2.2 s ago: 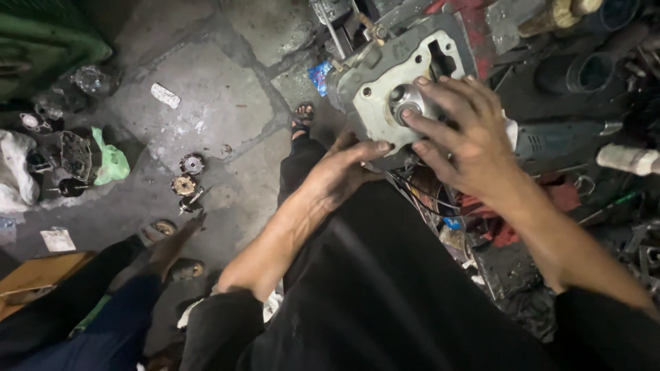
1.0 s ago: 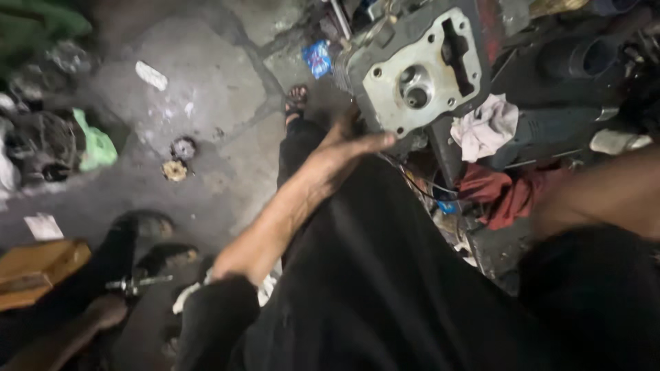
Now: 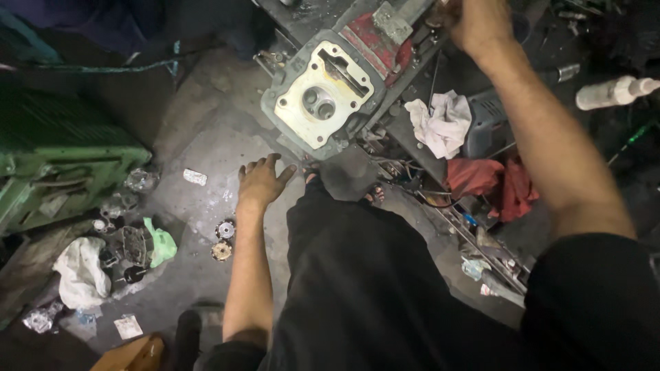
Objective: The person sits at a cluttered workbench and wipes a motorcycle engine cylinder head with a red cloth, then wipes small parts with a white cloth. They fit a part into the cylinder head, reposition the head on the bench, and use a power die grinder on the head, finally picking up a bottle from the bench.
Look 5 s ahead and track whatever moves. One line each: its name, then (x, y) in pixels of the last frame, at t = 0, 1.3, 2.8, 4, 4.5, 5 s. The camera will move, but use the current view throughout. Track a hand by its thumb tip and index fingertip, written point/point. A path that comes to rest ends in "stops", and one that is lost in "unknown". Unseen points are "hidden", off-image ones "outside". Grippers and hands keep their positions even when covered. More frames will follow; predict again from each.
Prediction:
motorcycle cylinder head: (324, 95) (318, 90) (318, 85) (342, 72) stops
left hand: (295, 169)/(276, 155) (292, 73)/(294, 52) (275, 36)/(276, 29) (379, 145)/(375, 114) (385, 136)/(383, 99) (333, 143)/(272, 83)
right hand: (444, 15)/(450, 3) (344, 130)/(346, 114) (336, 110)/(337, 98) (287, 34)/(295, 35) (342, 17)/outside (391, 39)/(388, 44)

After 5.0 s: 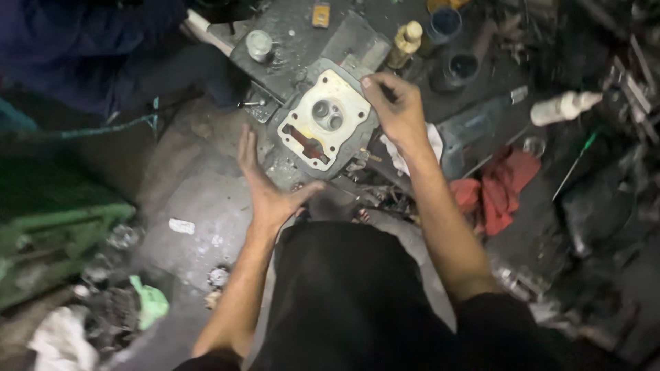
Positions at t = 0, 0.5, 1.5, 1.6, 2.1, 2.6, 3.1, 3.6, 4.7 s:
motorcycle cylinder head: (325, 121) (323, 138) (547, 285) (550, 286) (552, 285) (548, 286) (559, 293) (549, 289) (539, 284)
dark grey rag: hidden hidden (602, 290) (602, 290) (602, 290) (602, 290) (602, 290) outside (659, 289)
left hand: (323, 185)/(259, 136) (316, 204)/(302, 141) (501, 298)/(551, 253) (503, 299)/(552, 252) (506, 302)/(554, 250) (506, 303)/(546, 249) (516, 311)/(568, 265) (509, 306)/(564, 273) (372, 286)/(361, 265)
right hand: (366, 85)/(363, 89) (374, 132)/(377, 124) (540, 304)/(539, 299) (542, 303)/(542, 297) (543, 304)/(543, 296) (542, 304)/(545, 295) (571, 302)/(613, 310) (647, 334)/outside (525, 224)/(536, 212)

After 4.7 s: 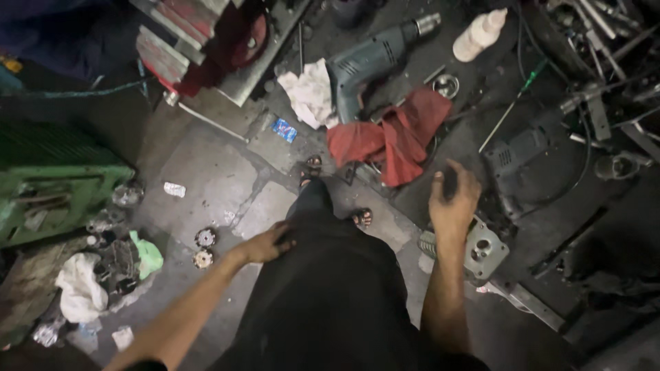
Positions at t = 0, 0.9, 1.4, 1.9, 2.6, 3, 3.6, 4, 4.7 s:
small metal engine valve: hidden hidden hidden hidden (342, 86) (418, 161) (464, 221) (459, 192) (332, 119)
metal vise handle: (211, 123) (214, 134) (234, 153) (226, 142) (214, 126) stops
left hand: (296, 243)/(295, 224) (255, 107)/(239, 73) (284, 143)/(291, 143) (279, 129)/(286, 128) (323, 93)/(322, 94) (403, 172)/(404, 173) (461, 237)/(431, 230) (458, 209)/(419, 193) (330, 130)/(304, 126)
right hand: (439, 176)/(449, 162) (271, 77)/(273, 75) unknown

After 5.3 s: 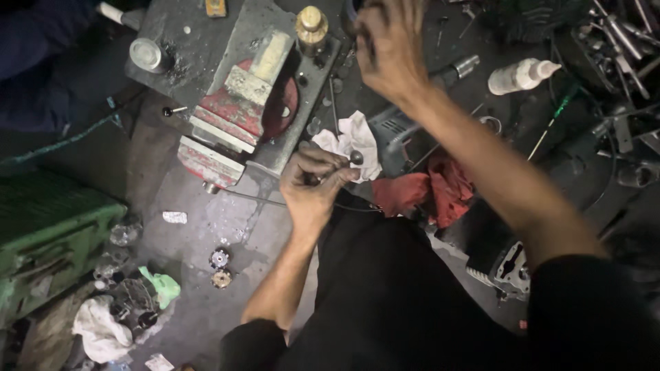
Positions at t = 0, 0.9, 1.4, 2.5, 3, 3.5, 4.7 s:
motorcycle cylinder head: (505, 268) (505, 268) (505, 268) (510, 266) (513, 262) (518, 265) (518, 265)
small metal engine valve: (354, 160) (556, 268) (539, 319) hidden hidden hidden hidden
red cloth: (428, 193) (428, 193) (428, 193) (428, 193) (428, 193) (428, 193) (443, 183)
left hand: (352, 171)/(325, 172) (530, 286)/(512, 277) (537, 363)/(548, 369) (484, 256)/(514, 239) (493, 251)/(509, 242) (466, 242)/(480, 226) (437, 191)/(441, 170)
right hand: (362, 43)/(365, 23) (534, 289)/(512, 264) (540, 332)/(541, 320) (505, 286)/(522, 271) (524, 278)/(535, 273) (484, 214)/(503, 198) (521, 23)/outside

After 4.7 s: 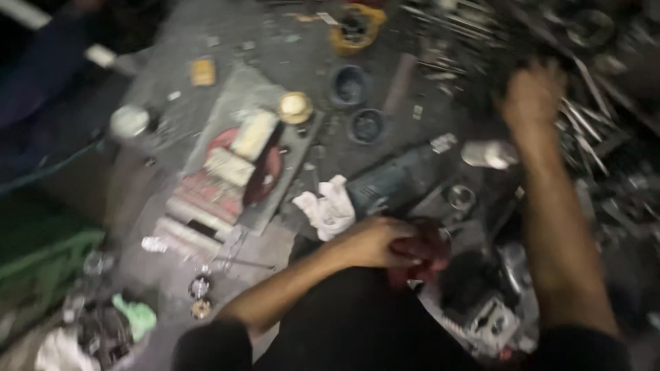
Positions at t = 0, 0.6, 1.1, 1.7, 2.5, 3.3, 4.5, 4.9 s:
motorcycle cylinder head: (490, 322) (490, 322) (490, 322) (490, 322) (483, 317) (475, 305) (478, 310) (474, 303)
red cloth: (418, 256) (405, 215) (467, 177) hidden hidden hidden hidden hidden
left hand: (411, 265)/(416, 242) (425, 202)/(441, 188) (531, 185)/(539, 175) (530, 259)/(546, 243) (414, 266)/(464, 248) (412, 259)/(468, 238) (416, 258)/(475, 240) (411, 252)/(474, 235)
right hand: (493, 96)/(518, 69) (508, 239)/(529, 216) (456, 311)/(461, 298) (425, 335)/(427, 322) (460, 359)/(459, 343) (402, 325)/(395, 310) (384, 340)/(379, 319) outside

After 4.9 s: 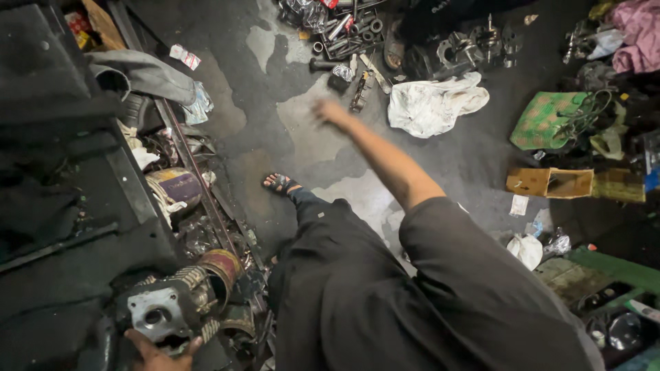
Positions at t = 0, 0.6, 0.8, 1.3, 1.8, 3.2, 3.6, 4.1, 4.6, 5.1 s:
motorcycle cylinder head: (165, 314) (164, 317) (163, 318) (156, 318) (157, 324) (221, 319) (157, 292) (163, 270) (155, 313) (155, 313)
left hand: (202, 338)/(121, 328) (199, 343)/(116, 335) (198, 345)/(117, 337) (206, 335)/(131, 356) (220, 314)/(146, 342) (254, 319)/(216, 344) (207, 303)/(157, 317) (212, 346)/(175, 368) outside outside
right hand: (302, 107)/(295, 99) (312, 187)/(309, 178) (304, 180)/(305, 174) (215, 240)/(206, 241) (209, 291)/(205, 290) (207, 275)/(216, 258) (171, 276)/(158, 264) (172, 257)/(147, 252) outside outside

